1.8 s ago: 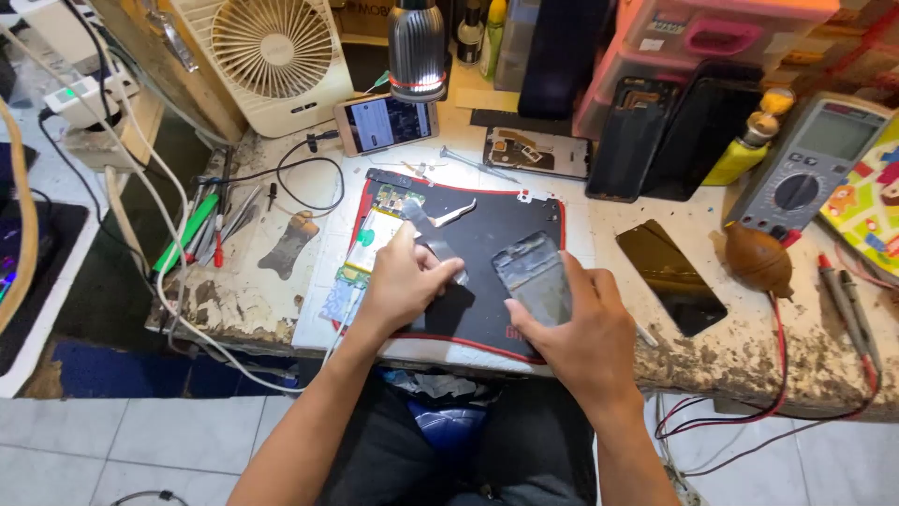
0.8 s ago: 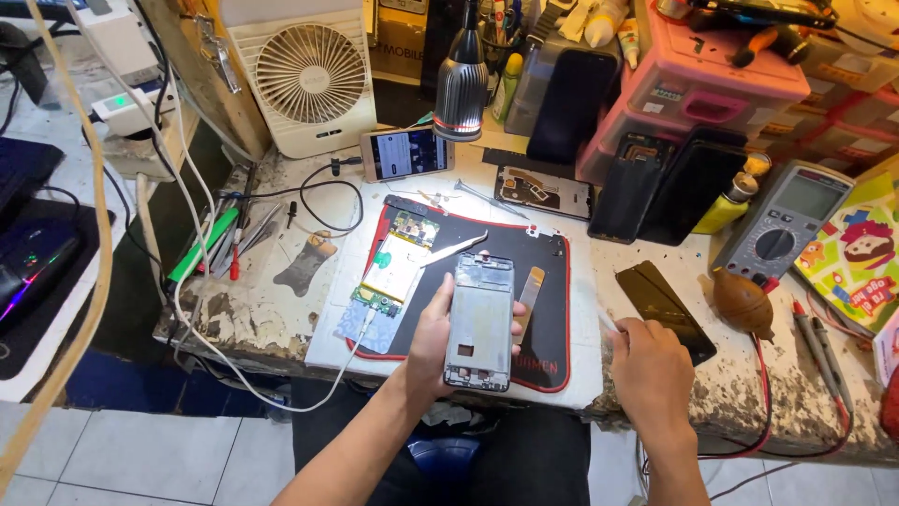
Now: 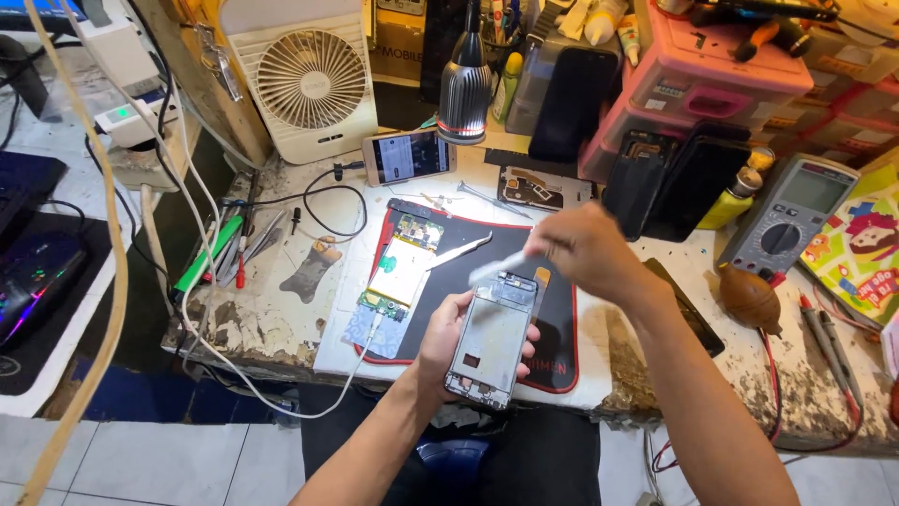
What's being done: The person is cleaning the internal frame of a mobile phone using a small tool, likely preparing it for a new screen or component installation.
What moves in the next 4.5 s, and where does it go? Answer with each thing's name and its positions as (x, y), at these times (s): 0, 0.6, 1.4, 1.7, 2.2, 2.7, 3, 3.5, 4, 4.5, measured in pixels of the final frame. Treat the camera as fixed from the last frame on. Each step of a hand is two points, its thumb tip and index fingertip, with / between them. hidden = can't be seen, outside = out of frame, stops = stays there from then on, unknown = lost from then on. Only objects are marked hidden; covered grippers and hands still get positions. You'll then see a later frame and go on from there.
white toothbrush: (517, 259) (523, 261) (531, 265) (529, 276) (521, 292) (546, 287) (540, 284) (566, 280) (551, 279) (551, 293)
left hand: (475, 283)/(534, 313) (472, 285)/(527, 279) (470, 283)/(528, 302) (461, 271)/(524, 290) (461, 270)/(522, 279) (459, 285)/(514, 287) (456, 283)/(500, 271) (442, 278)/(522, 301) (449, 280)/(524, 296) (449, 276)/(531, 302)
right hand: (522, 247)/(534, 255) (555, 207)/(574, 222) (541, 255)/(545, 269) (540, 271)/(550, 291) (529, 291)/(542, 310) (552, 282)/(558, 300) (545, 279)/(553, 299) (586, 266)/(575, 302) (563, 272)/(573, 297) (565, 286)/(571, 312)

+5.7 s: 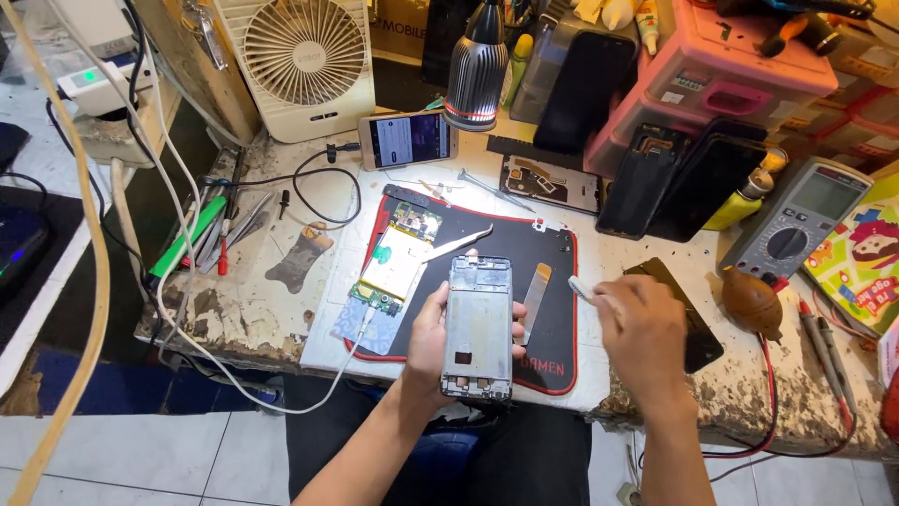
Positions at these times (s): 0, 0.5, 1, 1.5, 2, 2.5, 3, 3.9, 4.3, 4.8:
white toothbrush: (596, 299) (625, 325) (619, 316) (614, 309) (789, 185) (796, 180) (591, 259) (540, 274) (534, 266) (532, 273)
flat metal pry blade: (534, 299) (512, 296) (509, 288) (528, 307) stops
left hand: (446, 271)/(518, 295) (433, 272)/(505, 278) (432, 275)/(498, 282) (431, 278)/(494, 277) (429, 276)/(492, 279) (437, 274)/(499, 277) (455, 274)/(521, 285) (454, 277)/(522, 301) stops
right hand: (595, 297)/(596, 295) (525, 318)/(538, 326) (531, 312)/(544, 328) (629, 333)/(620, 307) (816, 227)/(785, 192) (825, 220)/(789, 185) (609, 276)/(593, 259) (549, 287)/(536, 273) (549, 286)/(535, 264) (544, 290)/(532, 275)

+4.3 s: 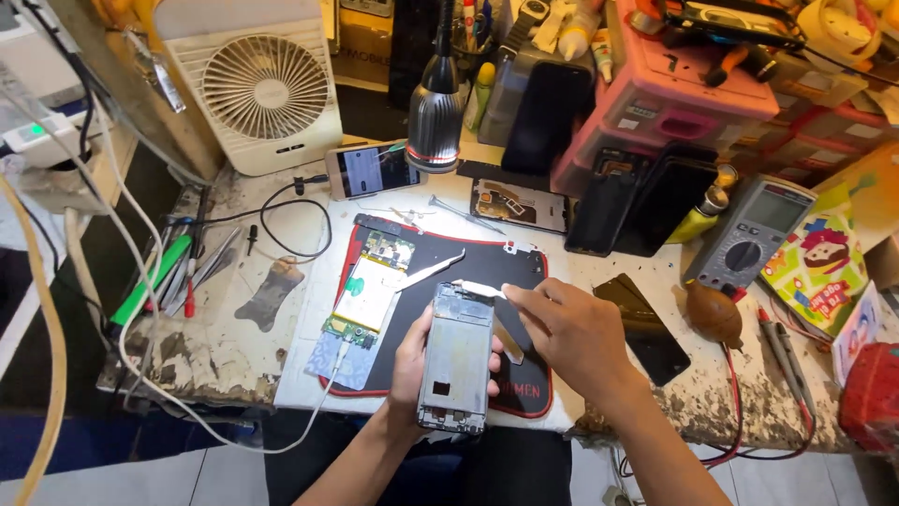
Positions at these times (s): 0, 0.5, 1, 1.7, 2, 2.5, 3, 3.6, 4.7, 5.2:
gray phone frame: (458, 357) (455, 363) (456, 364) (458, 361) (459, 362) (455, 360) (457, 362) (465, 370) (463, 364) (435, 350)
white toothbrush: (506, 297) (505, 303) (506, 303) (535, 293) (511, 305) (534, 305) (517, 309) (557, 303) (547, 316) (573, 314)
flat metal pry blade: (504, 337) (504, 337) (504, 337) (504, 337) (504, 337) (504, 337) (504, 337) (504, 337) (504, 337) (493, 315)
left hand: (435, 302)/(499, 326) (436, 305)/(499, 332) (435, 306)/(499, 325) (434, 305)/(500, 329) (436, 306)/(502, 333) (431, 304)/(496, 322) (430, 313)/(463, 283) (435, 323)/(498, 319) (430, 322)/(465, 289) (393, 316)/(450, 302)
right hand: (523, 311)/(508, 290) (519, 316)/(506, 302) (524, 315)/(508, 300) (544, 300)/(533, 286) (528, 315)/(511, 302) (543, 316)/(532, 298) (533, 320)/(518, 304) (566, 311)/(560, 293) (562, 322)/(546, 308) (496, 339)/(512, 330)

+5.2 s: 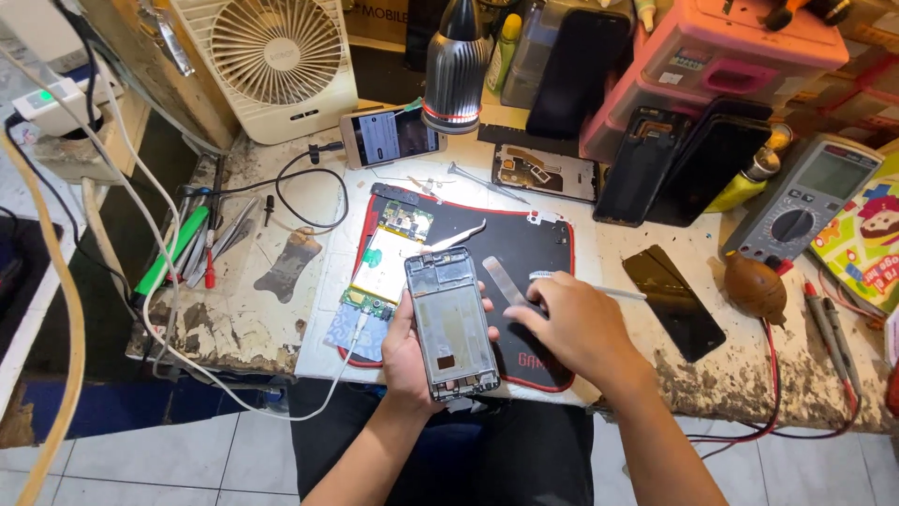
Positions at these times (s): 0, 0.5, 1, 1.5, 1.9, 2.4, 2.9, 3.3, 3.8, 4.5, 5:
gray phone frame: (451, 325) (458, 327) (476, 331) (477, 333) (481, 334) (481, 336) (484, 338) (480, 333) (480, 330) stops
white toothbrush: (597, 288) (608, 290) (623, 292) stops
flat metal pry blade: (511, 290) (525, 279) (494, 251) (492, 264) (494, 261) (494, 267) (495, 272) (506, 266) (499, 267) (542, 255) (537, 254)
left hand: (408, 290)/(467, 276) (418, 292)/(475, 285) (443, 284)/(477, 254) (451, 301)/(481, 277) (451, 299)/(481, 276) (454, 299)/(485, 280) (459, 294)/(488, 275) (454, 282)/(485, 256) (452, 289)/(482, 261) (451, 291)/(476, 252) (450, 288)/(477, 251)
right hand: (514, 314)/(531, 305) (530, 301)/(523, 254) (497, 266)/(514, 270) (498, 268)/(496, 277) (500, 268)/(497, 276) (504, 273)/(497, 282) (503, 275)/(495, 282) (508, 271)/(511, 282) (503, 269)/(511, 286) (517, 260)/(521, 275) (520, 261)/(525, 273)

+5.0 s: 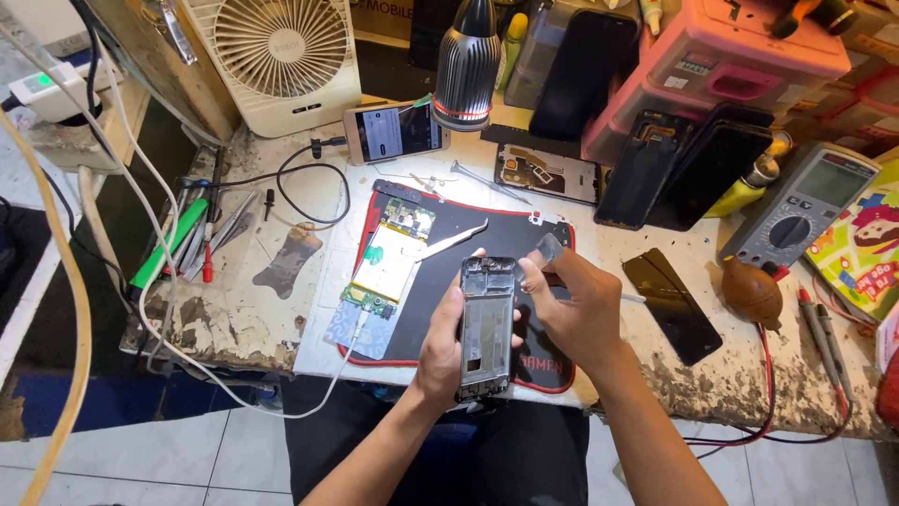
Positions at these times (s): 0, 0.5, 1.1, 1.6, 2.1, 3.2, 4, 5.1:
gray phone frame: (486, 326) (487, 339) (487, 345) (488, 344) (487, 344) (483, 347) (483, 341) (465, 328)
white toothbrush: (628, 297) (628, 297) (628, 297) (628, 297) (628, 297) (628, 297) (628, 297) (572, 286)
flat metal pry blade: (542, 256) (517, 259) (480, 264) (491, 262) (478, 262) (494, 272) (488, 277) (533, 316)
left hand: (454, 289)/(482, 252) (459, 291)/(495, 263) (467, 297)/(491, 274) (466, 292)/(496, 276) (464, 291)/(497, 276) (461, 282)/(503, 279) (460, 286)/(492, 263) (424, 276)/(491, 279)
right hand: (526, 263)/(530, 274) (511, 272)/(516, 282) (501, 273)/(487, 277) (506, 263)/(494, 274) (499, 271)/(490, 280) (509, 287)/(496, 294) (508, 288)/(501, 295) (577, 288)/(563, 281)

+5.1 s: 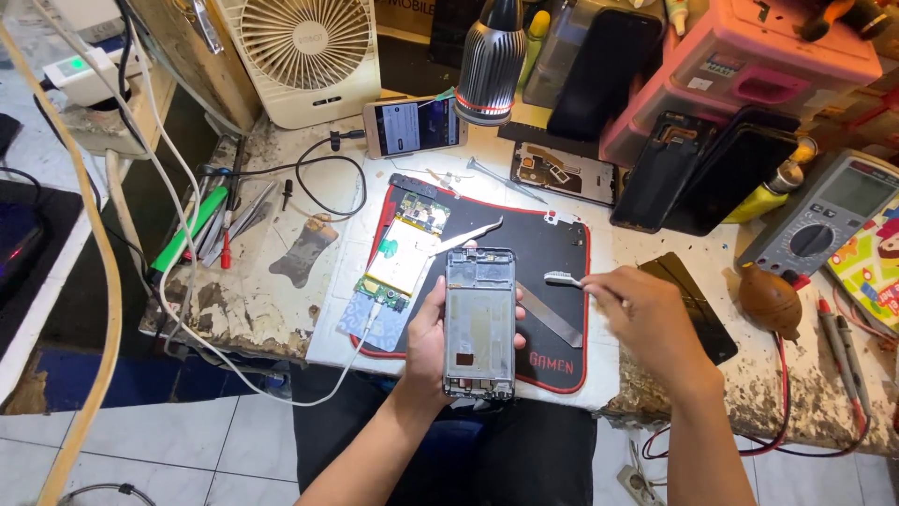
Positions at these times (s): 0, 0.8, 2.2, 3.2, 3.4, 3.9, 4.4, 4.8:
gray phone frame: (480, 323) (494, 321) (489, 320) (491, 318) (490, 317) (499, 327) (485, 321) (486, 319)
white toothbrush: (590, 287) (553, 285) (557, 275) (582, 276) (566, 282) (569, 272) (593, 263) (572, 285)
left hand: (441, 270)/(509, 276) (459, 267)/(517, 276) (454, 278)/(516, 289) (454, 282)/(505, 272) (455, 289)/(487, 259) (477, 300)/(492, 254) (435, 289)/(477, 252) (497, 313)/(465, 249)
right hand: (595, 290)/(580, 282) (559, 277)/(551, 296) (563, 267)/(554, 286) (585, 268)/(582, 288) (573, 275)/(566, 287) (577, 266)/(564, 273) (610, 258)/(592, 280) (583, 279)/(567, 296)

